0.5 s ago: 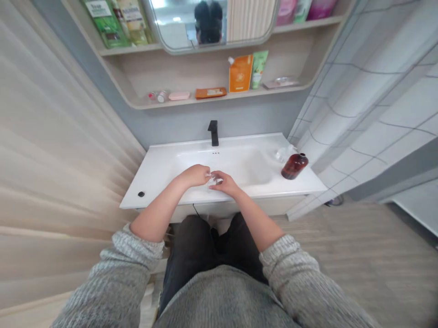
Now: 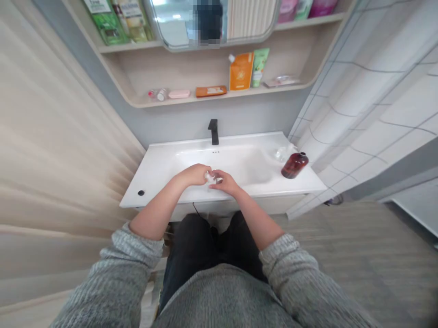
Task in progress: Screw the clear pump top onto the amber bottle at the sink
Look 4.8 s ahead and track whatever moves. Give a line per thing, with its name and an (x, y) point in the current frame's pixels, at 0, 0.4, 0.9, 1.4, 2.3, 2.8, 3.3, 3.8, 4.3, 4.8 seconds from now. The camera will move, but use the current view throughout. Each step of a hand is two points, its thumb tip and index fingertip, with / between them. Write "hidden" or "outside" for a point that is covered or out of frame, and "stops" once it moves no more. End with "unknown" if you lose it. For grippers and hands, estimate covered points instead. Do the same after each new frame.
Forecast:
clear square bottle: (214, 180) (214, 180) (214, 187) (208, 179) (153, 176) stops
clear pump top: (208, 175) (208, 174) (207, 175) (208, 171) (147, 170) stops
clear square bottle: (282, 154) (282, 154) (282, 154) (282, 154) (282, 154) (282, 154) (279, 154) (223, 159) (205, 177) (209, 180)
clear pump top: (292, 147) (292, 147) (292, 147) (292, 147) (292, 147) (288, 149) (286, 151) (227, 149) (206, 168) (209, 173)
left hand: (208, 179)/(210, 175) (208, 180)/(213, 175) (212, 177)/(213, 173) (210, 184)/(202, 170) (172, 178)/(161, 170) (201, 183)/(199, 176) (200, 183)/(199, 178) (204, 186)/(199, 172) (210, 184)/(205, 172) (209, 184)/(207, 174)
right hand: (209, 187)/(210, 174) (209, 187)/(209, 175) (214, 182)/(210, 176) (215, 178)/(215, 172) (214, 179)/(216, 181) unknown

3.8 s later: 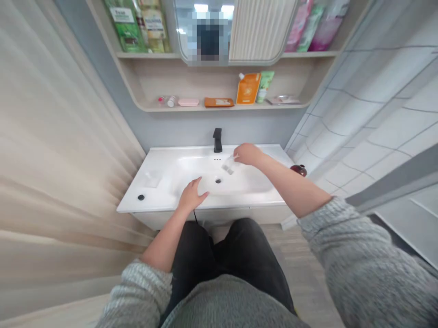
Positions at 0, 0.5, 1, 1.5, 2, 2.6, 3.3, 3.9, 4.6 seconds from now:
clear square bottle: (229, 167) (211, 184) (213, 186) stops
clear pump top: (235, 158) (214, 175) (216, 180) (212, 181) (213, 182) (212, 181) stops
left hand: (208, 192)/(202, 178) (214, 191)/(209, 178) (213, 191)/(211, 180) (212, 184)/(213, 179) (215, 185)/(214, 179) (210, 186)/(209, 176) (208, 187)/(208, 176) (209, 188)/(209, 176) (213, 183)/(210, 172)
right hand: (236, 160)/(234, 158) (215, 182)/(211, 175) (213, 196)/(214, 179) (212, 198)/(212, 185) stops

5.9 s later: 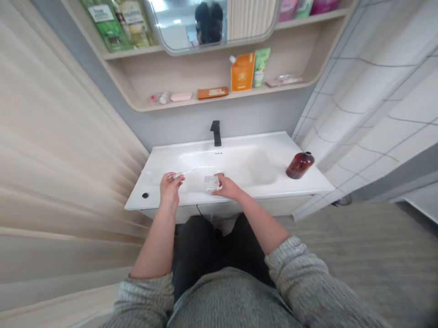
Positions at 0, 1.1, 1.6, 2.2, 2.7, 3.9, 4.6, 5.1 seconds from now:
clear square bottle: (212, 184) (212, 184) (210, 184) (206, 179) (205, 179) (204, 174) stops
clear pump top: (179, 176) (160, 185) stops
amber bottle: (300, 165) (300, 165) (300, 165) (300, 165) (300, 165) (226, 173) (225, 176) (224, 177)
left hand: (183, 177)/(176, 176) (164, 188)/(158, 185) (206, 193)/(203, 176) (210, 187)/(204, 176) (210, 186)/(203, 175) (209, 181)/(201, 170) (210, 180)/(205, 168) (208, 181)/(206, 168)
right hand: (211, 195)/(212, 181) (212, 194)/(213, 181) (211, 194)/(213, 179) (225, 178)/(227, 170) (288, 170)/(320, 162) (225, 184)/(225, 171) (225, 186)/(223, 170) (225, 186)/(221, 170)

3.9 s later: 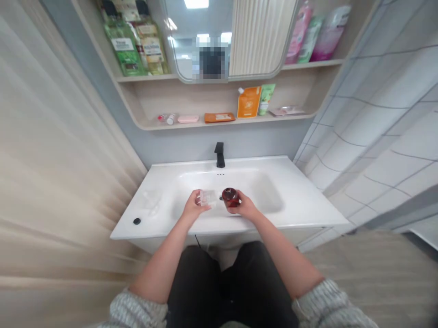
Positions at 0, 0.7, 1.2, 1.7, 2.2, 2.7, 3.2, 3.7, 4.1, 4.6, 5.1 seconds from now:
left hand: (212, 207)/(203, 193) (213, 206)/(208, 191) (212, 207)/(209, 191) (211, 207)/(210, 190) (211, 207)/(210, 190) (209, 206)/(211, 188) stops

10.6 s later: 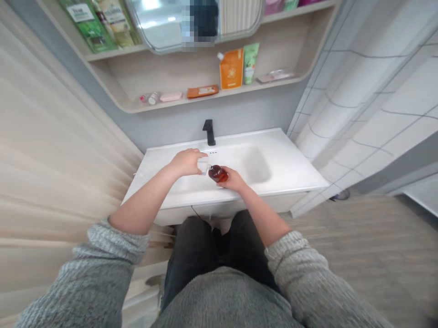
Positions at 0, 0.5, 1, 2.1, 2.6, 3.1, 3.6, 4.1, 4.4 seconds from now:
clear square bottle: (203, 165) (205, 163) (208, 160) (214, 156) (215, 156) (218, 154) (219, 154) stops
left hand: (202, 173)/(207, 157) (202, 171)/(210, 155) (204, 168)/(212, 154) (209, 163)/(216, 155) (211, 164)/(219, 154) (212, 163)/(221, 154) (212, 164)/(224, 153) (213, 160)/(226, 150) (213, 159)/(227, 150)

